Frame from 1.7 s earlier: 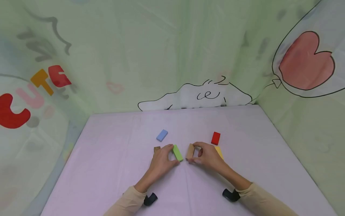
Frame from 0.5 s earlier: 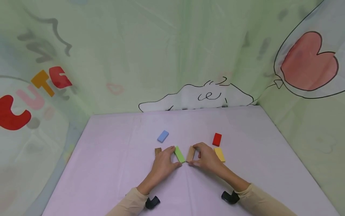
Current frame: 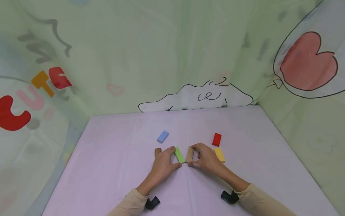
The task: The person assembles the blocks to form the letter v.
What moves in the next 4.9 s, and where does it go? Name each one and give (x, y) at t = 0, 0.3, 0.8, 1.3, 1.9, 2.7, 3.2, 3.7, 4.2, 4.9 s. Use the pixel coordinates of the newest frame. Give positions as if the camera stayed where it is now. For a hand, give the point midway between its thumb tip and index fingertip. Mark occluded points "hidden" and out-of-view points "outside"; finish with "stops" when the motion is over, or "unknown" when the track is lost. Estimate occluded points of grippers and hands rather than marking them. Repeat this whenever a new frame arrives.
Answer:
right hand: (198, 155) (198, 155) (198, 156) (198, 157) (199, 154) (211, 142) (216, 140) (222, 137) (225, 138) (226, 140)

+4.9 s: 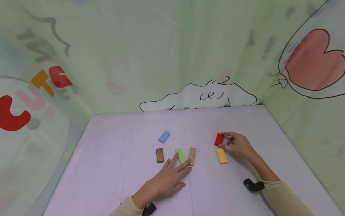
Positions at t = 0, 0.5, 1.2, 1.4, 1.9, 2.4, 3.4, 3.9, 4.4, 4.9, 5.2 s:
red block: (219, 140) (219, 140) (219, 137) (218, 137) (216, 135) (211, 135) (203, 136) (200, 137) (196, 139) stops
right hand: (229, 141) (229, 141) (228, 138) (228, 137) (225, 136) (221, 135) (212, 136) (209, 138) (206, 139) stops

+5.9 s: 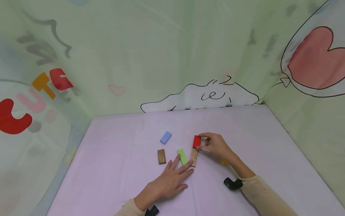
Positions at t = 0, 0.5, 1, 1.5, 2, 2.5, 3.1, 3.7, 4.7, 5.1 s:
right hand: (206, 142) (205, 143) (205, 143) (208, 140) (215, 140) (220, 143) (226, 150) (232, 157) (234, 158) (234, 158)

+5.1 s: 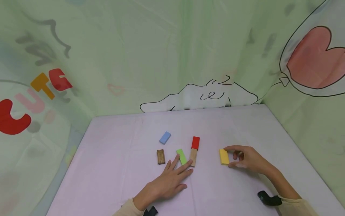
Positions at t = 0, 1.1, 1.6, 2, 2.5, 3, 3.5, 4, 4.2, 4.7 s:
yellow block: (224, 157) (222, 151) (219, 145) (217, 141) (212, 135) (208, 132) (205, 130) (203, 129) (201, 130) (199, 130)
right hand: (233, 158) (232, 151) (229, 146) (227, 141) (222, 136) (218, 133) (216, 131) (213, 130) (212, 131) (209, 131)

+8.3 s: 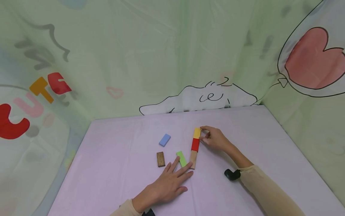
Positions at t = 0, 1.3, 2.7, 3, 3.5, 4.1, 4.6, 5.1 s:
right hand: (208, 133) (201, 150) stops

